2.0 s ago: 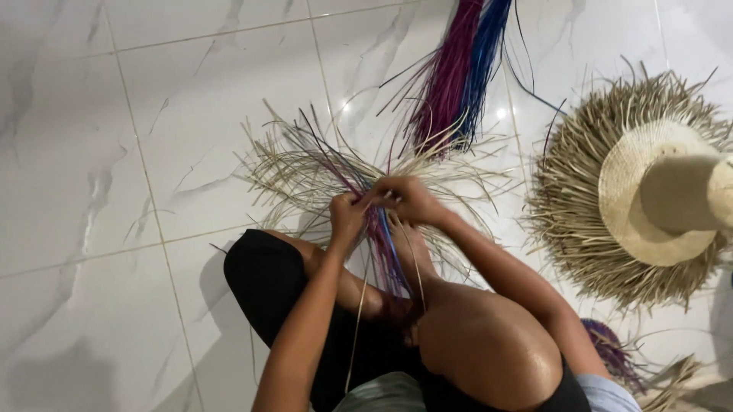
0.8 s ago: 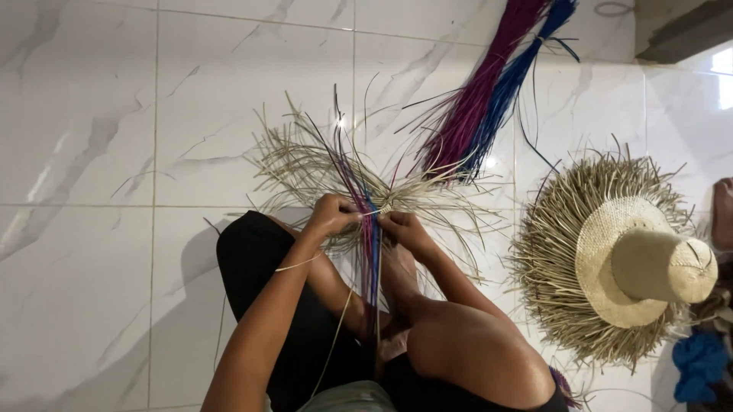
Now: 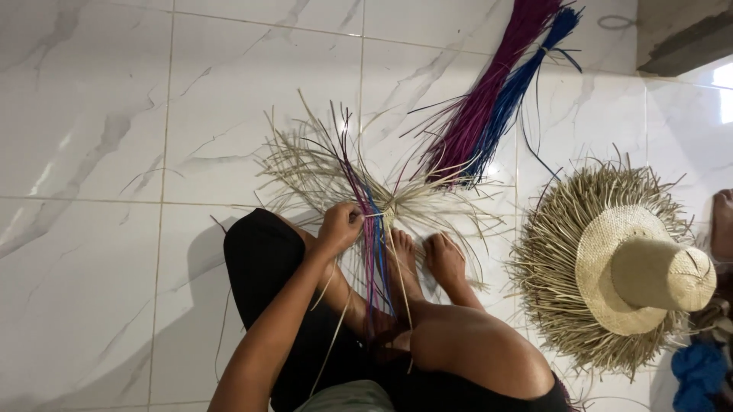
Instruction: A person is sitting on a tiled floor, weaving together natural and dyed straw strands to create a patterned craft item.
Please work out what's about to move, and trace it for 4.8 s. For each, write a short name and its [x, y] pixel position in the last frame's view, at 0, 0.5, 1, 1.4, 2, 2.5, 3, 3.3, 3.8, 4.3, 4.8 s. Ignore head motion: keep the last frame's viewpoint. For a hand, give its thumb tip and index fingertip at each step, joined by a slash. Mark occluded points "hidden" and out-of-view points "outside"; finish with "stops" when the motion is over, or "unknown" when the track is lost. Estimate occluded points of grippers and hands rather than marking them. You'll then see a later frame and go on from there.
right hand: [425, 244]/[431, 244] [388, 229]/[391, 227] [365, 211]/[365, 206] [381, 239]/[381, 236] [370, 240]/[369, 236] [375, 219]/[373, 220] [375, 215]/[374, 214] [374, 211]/[374, 205] [382, 240]/[377, 235] [376, 233]/[376, 234] [378, 208]/[374, 209]

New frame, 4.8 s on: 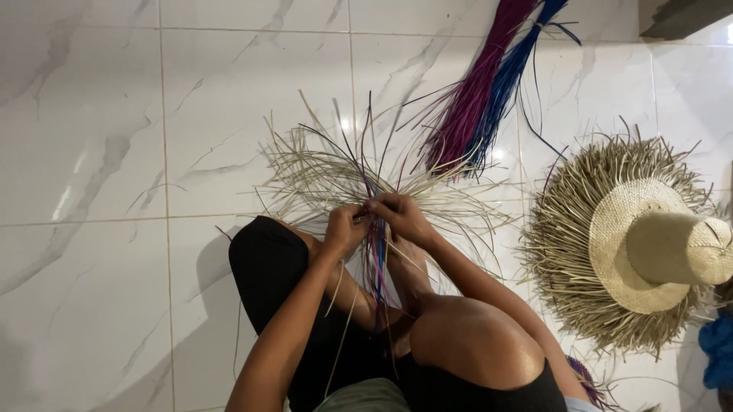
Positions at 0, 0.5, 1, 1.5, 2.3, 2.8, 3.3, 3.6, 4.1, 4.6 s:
right hand: [371, 207]/[368, 208] [372, 209]/[372, 203] [373, 211]/[375, 208] [378, 231]/[380, 226] [380, 221]/[379, 222] [374, 212]/[374, 206] [375, 214]/[375, 207] [376, 213]/[378, 206] [380, 221]/[381, 214] [375, 238]/[376, 236]

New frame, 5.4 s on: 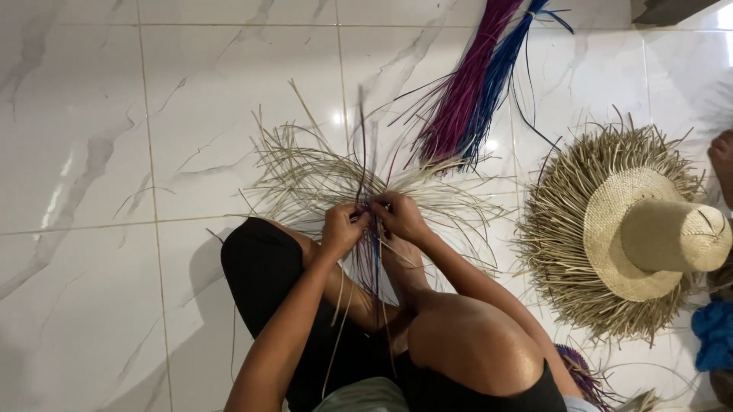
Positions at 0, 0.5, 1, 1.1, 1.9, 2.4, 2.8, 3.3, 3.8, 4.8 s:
right hand: [372, 209]/[371, 205] [380, 239]/[380, 232] [380, 219]/[379, 220] [378, 214]/[379, 217] [374, 212]/[372, 208] [373, 212]/[376, 205] [377, 238]/[382, 235] [383, 225]/[380, 223] [378, 209]/[380, 204] [379, 209]/[380, 209]

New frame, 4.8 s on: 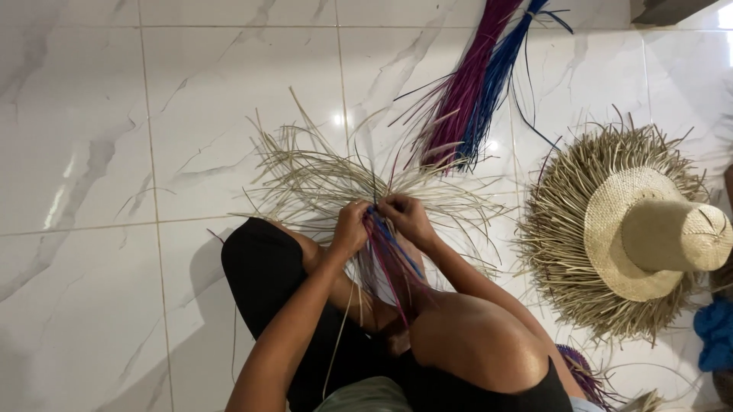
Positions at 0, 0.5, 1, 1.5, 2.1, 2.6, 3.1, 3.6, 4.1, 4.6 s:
left hand: [376, 215]/[373, 218] [373, 216]/[370, 212] [378, 208]/[366, 211] [343, 170]/[340, 191] [366, 209]/[359, 210] [372, 206]/[365, 217] [372, 206]/[365, 218] [375, 216]/[363, 223] [370, 218]/[360, 224] [370, 221]/[360, 229]
right hand: [379, 208]/[380, 208] [377, 215]/[383, 211] [369, 247]/[372, 222] [394, 276]/[379, 271] [375, 222]/[376, 227] [379, 230]/[380, 226] [381, 230]/[381, 226] [418, 253]/[420, 251] [392, 159]/[398, 160] [396, 163]/[402, 164]

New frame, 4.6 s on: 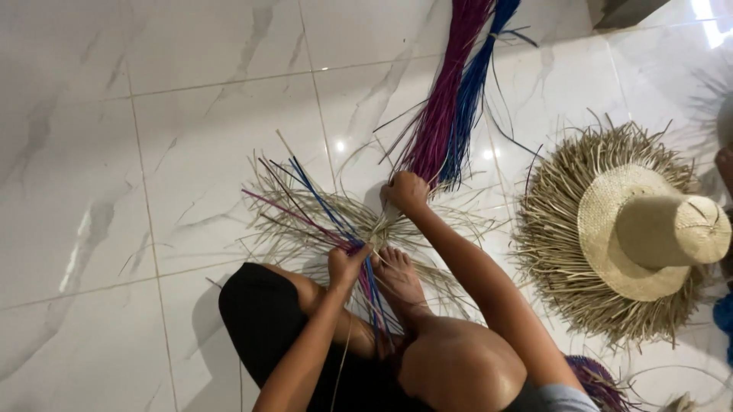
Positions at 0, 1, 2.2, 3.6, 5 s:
left hand: [367, 249]/[359, 258] [370, 246]/[364, 250] [368, 235]/[359, 253] [352, 251]/[350, 248] [350, 247]/[352, 245]
right hand: [386, 187]/[394, 188] [409, 186]/[411, 182] [337, 293]/[334, 288] [373, 244]/[373, 251] [357, 248]/[357, 244]

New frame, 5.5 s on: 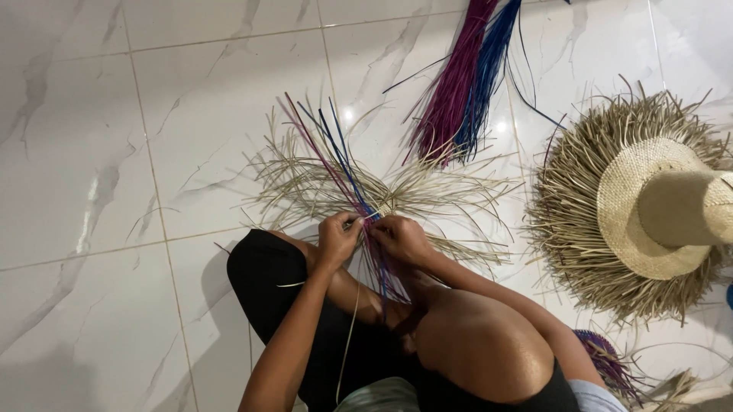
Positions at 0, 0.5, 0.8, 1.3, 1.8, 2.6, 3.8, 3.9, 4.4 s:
right hand: [375, 235]/[375, 231] [371, 231]/[371, 234] [363, 211]/[362, 213] [362, 209]/[361, 208] [377, 237]/[374, 235] [365, 231]/[366, 231] [377, 219]/[378, 215] [380, 232]/[382, 228] [374, 232]/[374, 236]

